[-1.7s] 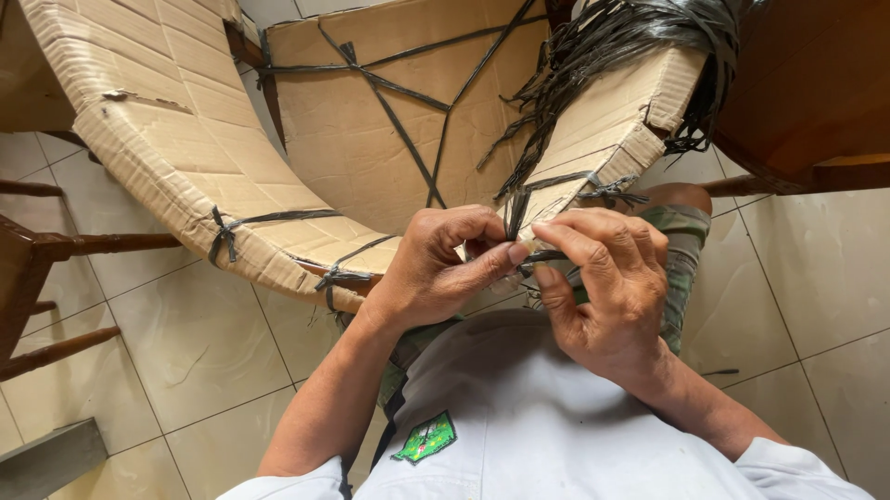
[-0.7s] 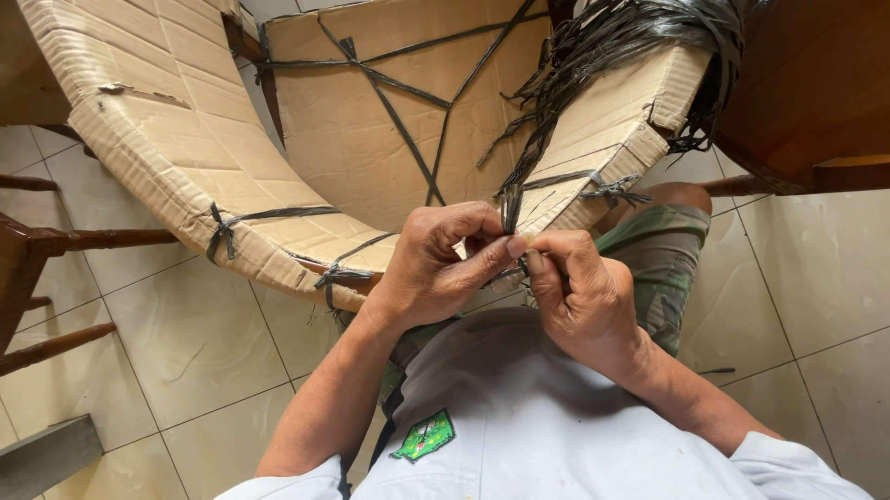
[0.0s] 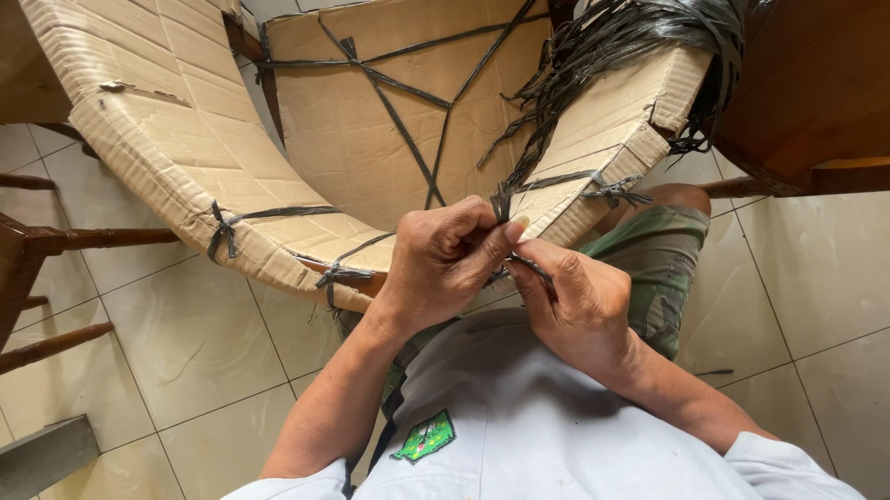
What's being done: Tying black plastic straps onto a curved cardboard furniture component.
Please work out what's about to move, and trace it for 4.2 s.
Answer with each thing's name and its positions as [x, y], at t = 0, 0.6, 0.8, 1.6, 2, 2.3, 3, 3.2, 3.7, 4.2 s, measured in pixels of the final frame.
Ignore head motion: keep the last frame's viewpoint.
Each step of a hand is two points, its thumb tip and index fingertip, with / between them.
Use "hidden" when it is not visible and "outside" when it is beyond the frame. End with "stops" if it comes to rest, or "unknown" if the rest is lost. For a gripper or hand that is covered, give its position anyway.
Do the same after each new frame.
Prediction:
black plastic strap: [509, 247] [502, 245] [497, 246] [487, 251] [502, 256] [508, 249] [514, 253] [515, 261] [512, 255] [520, 258]
left hand: [516, 225]/[499, 252] [517, 221]/[500, 248] [511, 215]/[500, 235] [496, 196]/[494, 211] [523, 267]/[497, 253] [528, 272]/[507, 258] [520, 287]/[501, 306] [515, 289]/[508, 312] [477, 219]/[480, 257] [490, 206]/[493, 240]
right hand: [513, 260]/[517, 244] [509, 258]/[504, 254] [509, 261]/[505, 256] [501, 261]/[495, 256] [520, 258]/[509, 266] [519, 259]/[511, 270] [527, 256]/[519, 264] [526, 258]/[516, 271] [546, 267]/[533, 268] [559, 276]/[551, 287]

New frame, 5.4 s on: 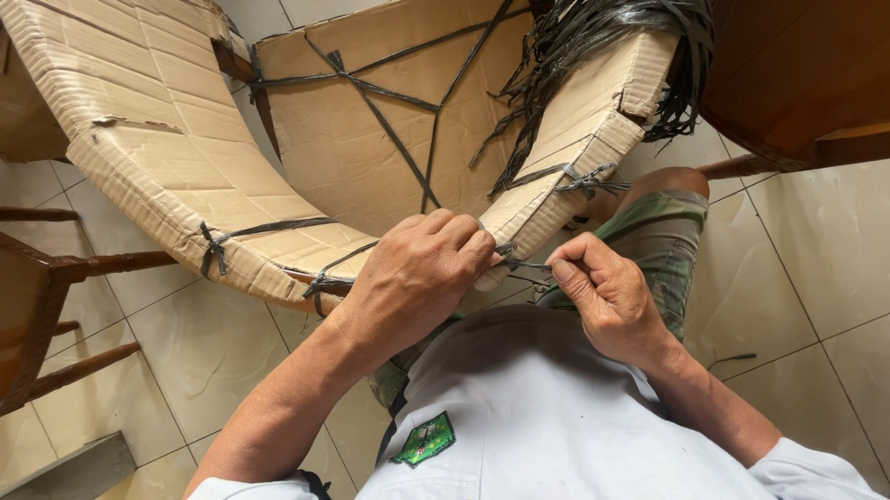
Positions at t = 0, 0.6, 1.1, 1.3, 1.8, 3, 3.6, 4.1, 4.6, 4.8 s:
left hand: [495, 252]/[477, 248] [474, 244]/[461, 250] [483, 259]/[465, 278] [499, 252]/[488, 282] [516, 248]/[513, 263] [507, 274]/[518, 270] [513, 269]/[514, 272] stops
right hand: [556, 263]/[548, 274] [553, 261]/[546, 276] [561, 260]/[554, 273] [569, 256]/[558, 267] [543, 261]/[534, 276] [530, 264]/[524, 279] [594, 273]/[537, 271] [525, 255]/[514, 239] [538, 242]/[542, 246] [518, 259]/[514, 239]

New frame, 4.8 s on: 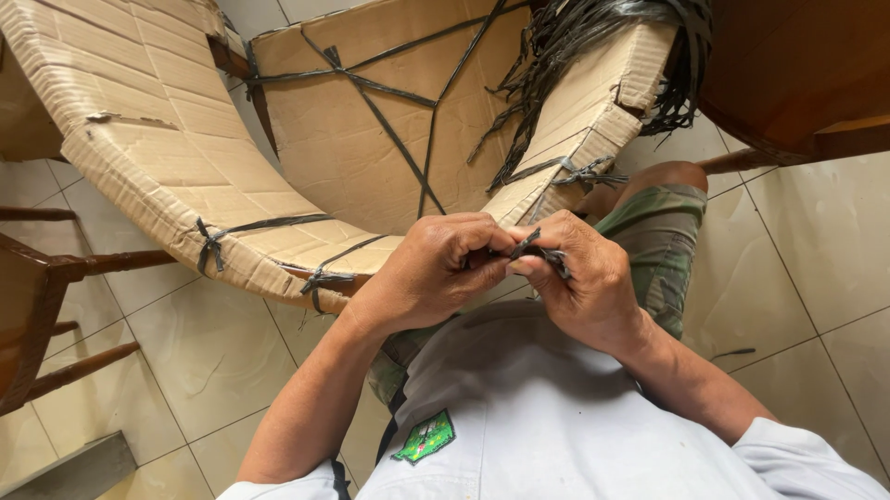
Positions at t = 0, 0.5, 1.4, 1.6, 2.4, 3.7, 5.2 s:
black plastic strap: [527, 249] [510, 242] [507, 243] [519, 241] [515, 260] [499, 240] [462, 232]
left hand: [511, 262]/[514, 264] [512, 257]/[509, 257] [491, 250]/[495, 229] [501, 221]/[506, 220] [518, 260]/[511, 254] [468, 229]/[479, 231] [421, 233]/[423, 240]
right hand: [521, 256]/[517, 236] [535, 245]/[535, 245] [533, 262]/[532, 268] [544, 249]/[543, 254] [512, 229]/[493, 208] [559, 242]/[550, 240] [480, 229]/[478, 222]

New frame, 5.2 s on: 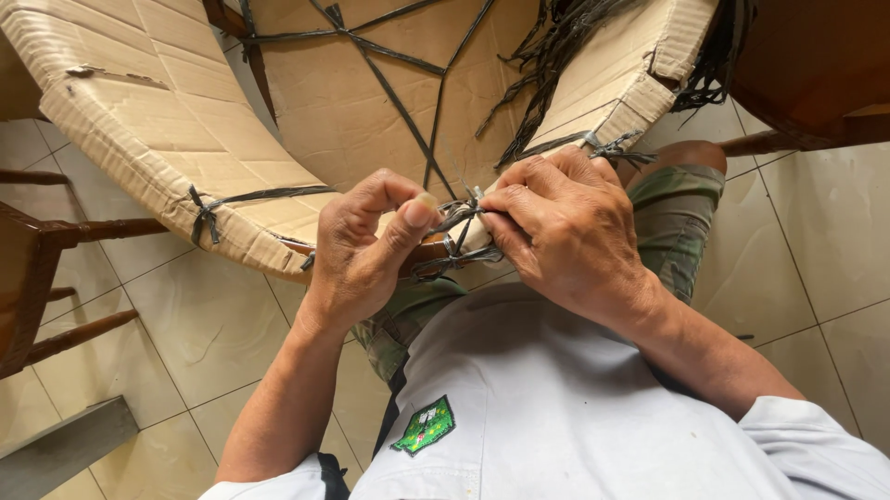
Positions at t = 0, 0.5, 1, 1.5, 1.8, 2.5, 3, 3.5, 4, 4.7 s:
black plastic strap: [470, 211] [500, 208] [506, 201] [508, 221] [507, 224] [498, 227] [495, 235] [496, 227] [491, 228] [490, 233]
left hand: [427, 212]/[428, 219] [491, 228]/[492, 204] [500, 217]/[498, 206] [502, 240]/[495, 233] [494, 248]/[491, 244] [501, 244]/[490, 246] [495, 255]/[484, 248] [474, 239]/[469, 225] [468, 247]/[455, 231] [462, 248]/[449, 242]
right hand: [489, 209]/[487, 201] [518, 205]/[502, 192] [527, 206]/[516, 188] [516, 220]/[517, 204] [515, 215]/[505, 198] [506, 222]/[497, 214] [507, 231]/[509, 223] [503, 227]/[509, 218] [524, 237]/[530, 232] [521, 232]/[515, 228]

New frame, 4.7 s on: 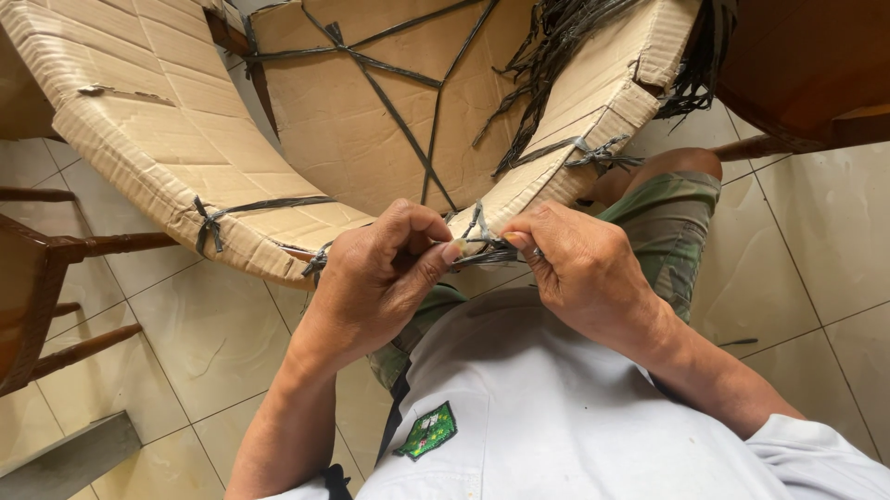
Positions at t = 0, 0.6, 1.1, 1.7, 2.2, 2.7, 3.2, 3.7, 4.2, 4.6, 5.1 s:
black plastic strap: [484, 237] [482, 245] [499, 249] [505, 240] [534, 231] [547, 219] [546, 219] [523, 211] [515, 214] stops
left hand: [457, 252]/[444, 246] [442, 259]/[424, 240] [453, 233]/[456, 255] [454, 209]/[446, 240] [489, 196]/[501, 211] [538, 214]/[537, 217] [534, 247]/[535, 230] [528, 237]/[522, 233] [525, 235]/[533, 220] [529, 231]/[531, 220] [526, 231]/[527, 225]
right hand: [514, 236]/[508, 232] [534, 290]/[537, 284] [547, 258]/[544, 266] [584, 250]/[586, 271] [597, 255]/[591, 271] [587, 225]/[579, 240] [565, 209]/[558, 220] [537, 219]/[535, 205] [534, 213]/[527, 194] [538, 224]/[539, 197] [540, 219]/[542, 211]

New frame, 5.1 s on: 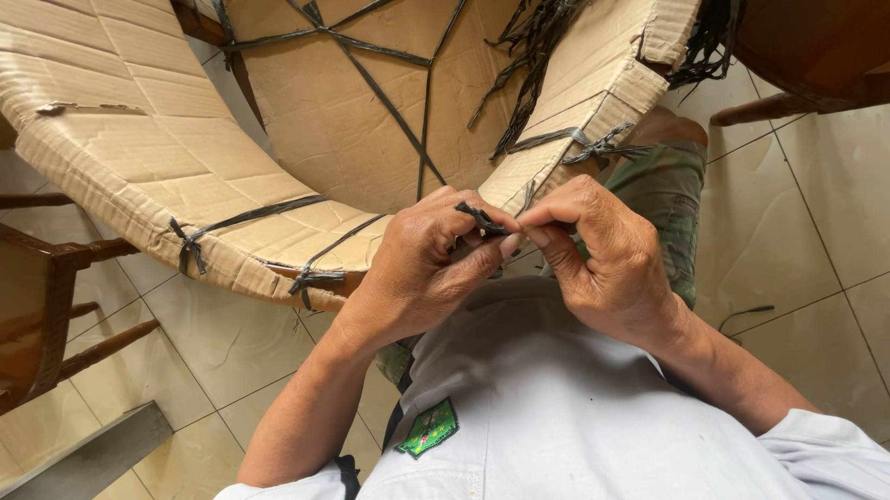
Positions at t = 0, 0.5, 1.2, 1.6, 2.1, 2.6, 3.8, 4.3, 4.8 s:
left hand: [512, 245]/[513, 238] [512, 245]/[514, 232] [510, 244]/[505, 235] [503, 237]/[502, 233] [500, 237]/[499, 232] stops
right hand: [529, 229]/[529, 223] [525, 247]/[510, 211] [530, 231]/[522, 220] [514, 243]/[513, 220] [509, 238]/[511, 231] [518, 243]/[522, 238] [498, 253]/[498, 213] [511, 237]/[507, 222] [505, 243]/[502, 231]

